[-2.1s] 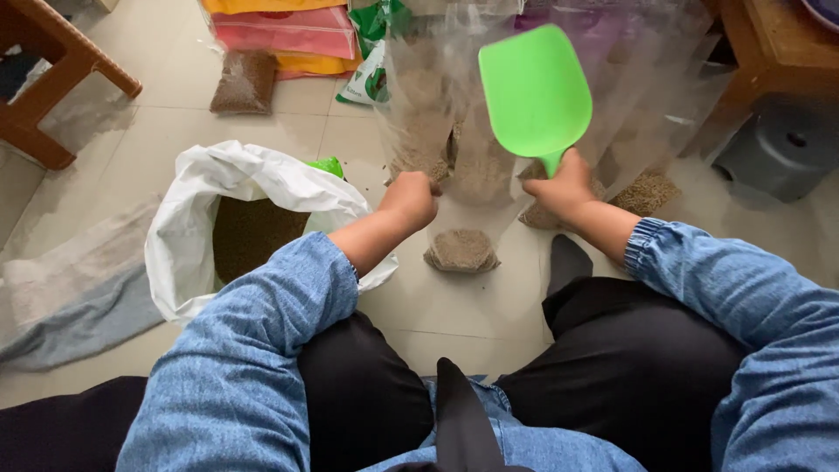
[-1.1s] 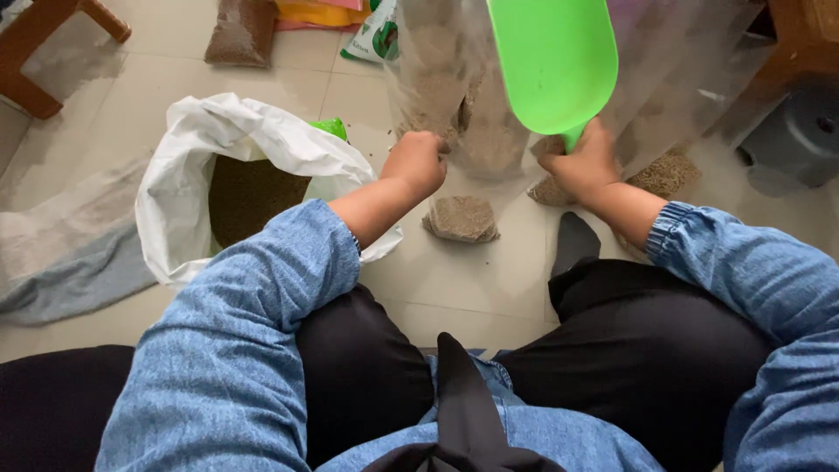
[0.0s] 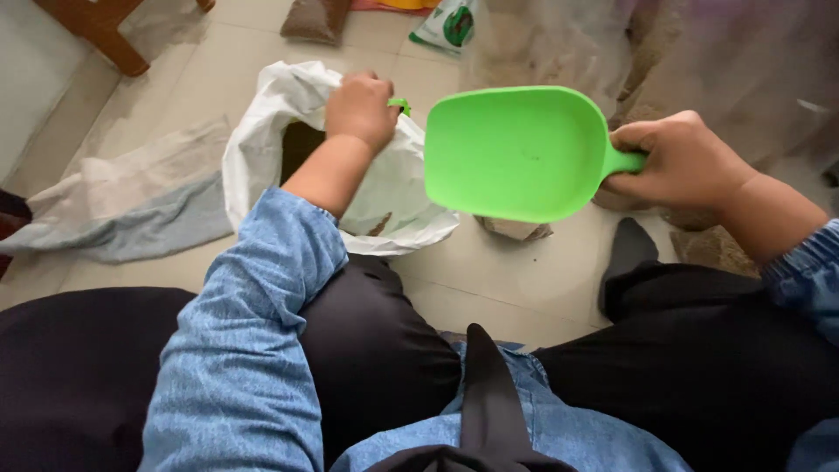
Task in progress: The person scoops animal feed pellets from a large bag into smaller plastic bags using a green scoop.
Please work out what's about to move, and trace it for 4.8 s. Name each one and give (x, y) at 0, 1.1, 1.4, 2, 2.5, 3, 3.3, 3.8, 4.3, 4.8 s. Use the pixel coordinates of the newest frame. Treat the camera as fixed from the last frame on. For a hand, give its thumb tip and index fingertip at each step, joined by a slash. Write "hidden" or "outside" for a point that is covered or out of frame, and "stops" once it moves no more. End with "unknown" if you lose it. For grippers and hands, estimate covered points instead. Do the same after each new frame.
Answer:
green plastic scoop: (522, 153) (354, 191) (347, 185) (363, 159) (362, 168) (379, 182) (387, 198) (387, 184) (499, 156) (606, 120)
large white feed sack: (334, 164) (347, 163) (348, 166) (371, 163) (371, 161) (387, 153) (386, 162) stops
left hand: (392, 107)/(386, 99) (350, 99)/(354, 103) (348, 101)/(349, 105) (343, 122)/(346, 125) (349, 115)/(358, 114) (365, 87)/(373, 78) (388, 90)/(399, 77) (374, 56)/(383, 35) (334, 36)/(331, 20) (509, 171)/(494, 147)
right hand: (608, 178)/(610, 157) (366, 216)/(369, 213) (356, 203)/(359, 207) (364, 164)/(368, 160) (371, 190)/(373, 186) (422, 229)/(425, 214) (434, 242)/(435, 221) (445, 236)/(443, 212) (591, 211)/(591, 180) (680, 200)/(693, 178)

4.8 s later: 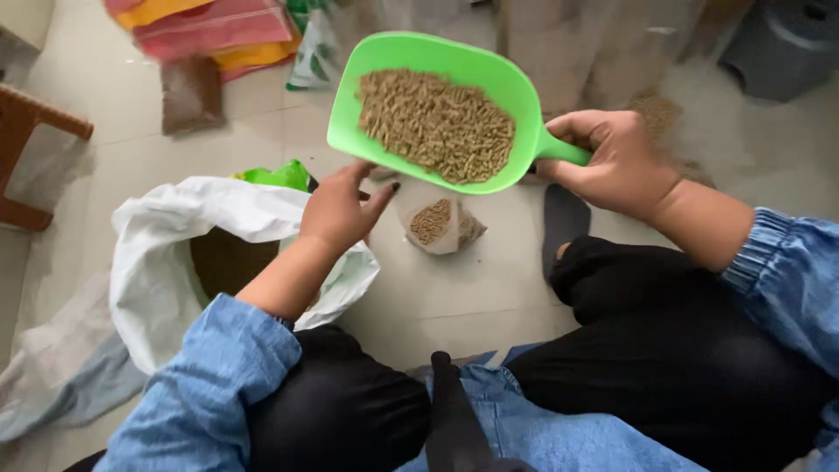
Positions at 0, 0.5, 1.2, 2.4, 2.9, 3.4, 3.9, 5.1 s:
green plastic scoop: (443, 114) (461, 103) (508, 152) (489, 157) (512, 65) (438, 77) (507, 41) (530, 18)
clear plastic bag with pellets: (440, 220) (440, 220) (444, 216) (437, 221) (437, 210) (431, 200) (438, 212) (436, 198)
left hand: (390, 188)/(374, 169) (388, 187)/(398, 178) (396, 199)/(400, 169) (403, 199)/(410, 169) (391, 201)/(407, 166) (380, 189)/(379, 181) (377, 173)/(384, 179) (379, 163)/(384, 161)
right hand: (540, 163)/(542, 139) (569, 147)/(564, 129) (612, 162)/(608, 141) (570, 136)/(567, 122) (573, 110)/(595, 97) (471, 165)/(470, 129) (510, 141)/(524, 111) (514, 138)/(533, 97)

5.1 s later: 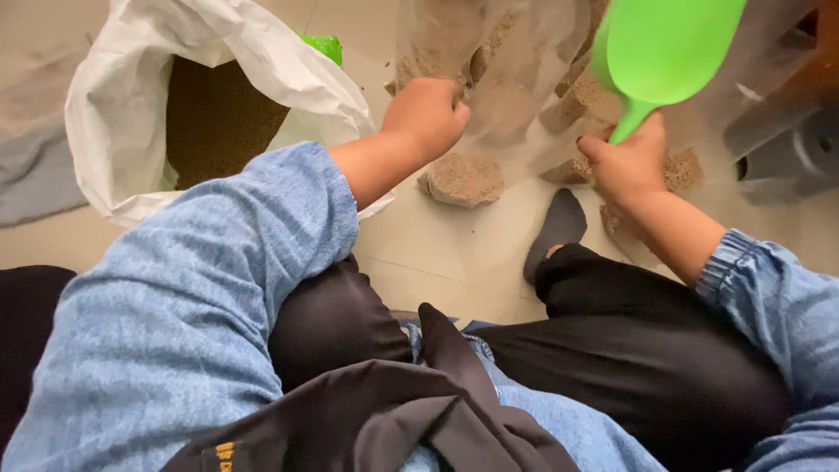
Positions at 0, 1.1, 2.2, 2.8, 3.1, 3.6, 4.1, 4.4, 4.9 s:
green plastic scoop: (666, 39) (586, 35) (626, 37) (586, 42) (575, 48) (592, 43) (602, 36) (592, 34) (592, 38)
left hand: (457, 107)/(456, 108) (454, 130)/(436, 143) (442, 108)/(432, 119) (444, 143)/(456, 157) (434, 143)/(453, 128) (436, 142)/(457, 122) (437, 136)/(457, 120) (438, 133)/(457, 115) (441, 139)/(453, 125)
right hand: (590, 143)/(623, 113) (560, 142)/(584, 130) (580, 134)/(605, 106) (545, 142)/(578, 104) (552, 141)/(579, 114) (566, 138)/(592, 114) (569, 136)/(596, 106) (571, 138)/(590, 109) (569, 130)/(592, 120)

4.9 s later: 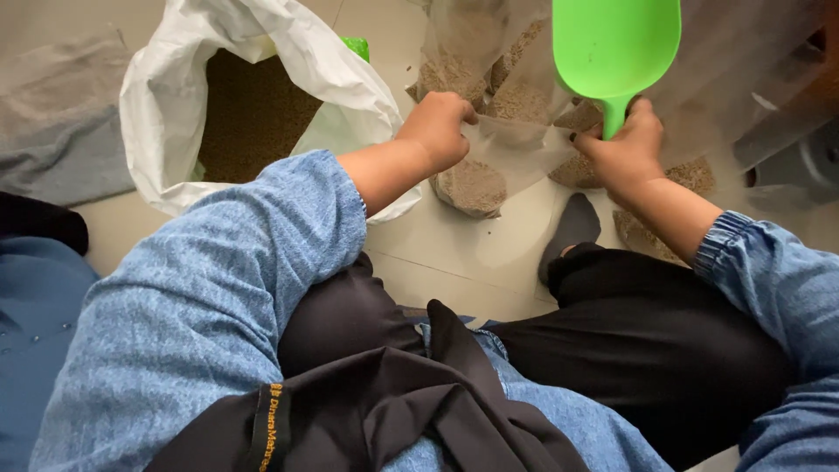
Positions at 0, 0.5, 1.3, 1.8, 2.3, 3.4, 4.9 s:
green plastic scoop: (615, 39) (613, 35) (637, 28) (654, 38) (657, 44) stops
clear plastic bag with pellets: (478, 177) (478, 175) (481, 177) (499, 181) (492, 170) (490, 123) (466, 132)
left hand: (458, 137)/(470, 124) (459, 136)/(471, 123) (459, 139)/(465, 142) (457, 156)/(476, 150) (442, 112)/(453, 95) (464, 77)/(461, 57) (455, 75)/(447, 75)
right hand: (588, 132)/(611, 122) (585, 132)/(609, 117) (593, 123)/(622, 111) (609, 130)/(625, 124) (611, 130)/(624, 116) (620, 128)/(628, 110) (616, 137)/(622, 120)

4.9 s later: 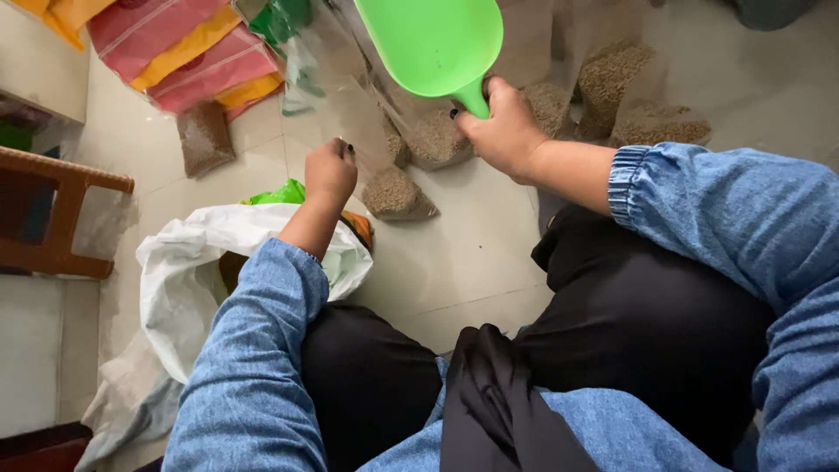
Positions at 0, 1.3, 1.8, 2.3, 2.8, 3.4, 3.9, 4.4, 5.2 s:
green plastic scoop: (433, 37) (409, 49) (335, 140) (354, 158) (352, 166) (348, 166) (350, 166) (343, 158) (330, 111)
clear plastic bag with pellets: (391, 181) (408, 196) stops
left hand: (348, 151)/(346, 154) (369, 223)/(368, 212) (375, 241)/(367, 227) (365, 257)/(351, 239) (367, 258)/(352, 243) (365, 258)/(352, 241) (366, 258)/(352, 242) (388, 247)/(382, 219) (374, 156)/(388, 166)
right hand: (465, 121)/(464, 101) (448, 112)/(454, 102) (415, 167)/(411, 157) (434, 169)/(431, 167) (432, 176)/(430, 171) (427, 174)/(424, 170) (428, 175)/(425, 171) (423, 172)/(419, 167) (393, 182)/(401, 168)

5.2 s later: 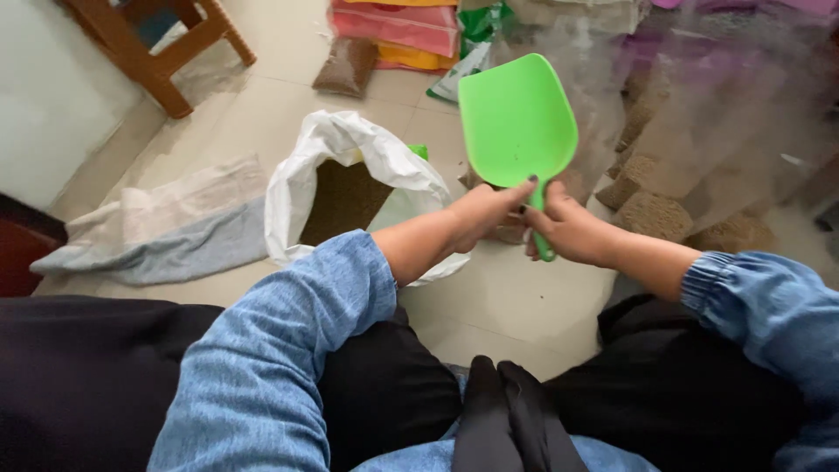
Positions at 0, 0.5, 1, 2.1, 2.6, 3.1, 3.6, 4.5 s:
green plastic scoop: (518, 125) (573, 162) (765, 218) outside outside outside outside outside
left hand: (532, 182)/(523, 195) (531, 200)/(530, 191) (693, 277)/(680, 157) outside outside outside outside outside
right hand: (529, 212)/(540, 206) (627, 234)/(602, 215) (785, 389)/(761, 336) outside outside outside outside outside

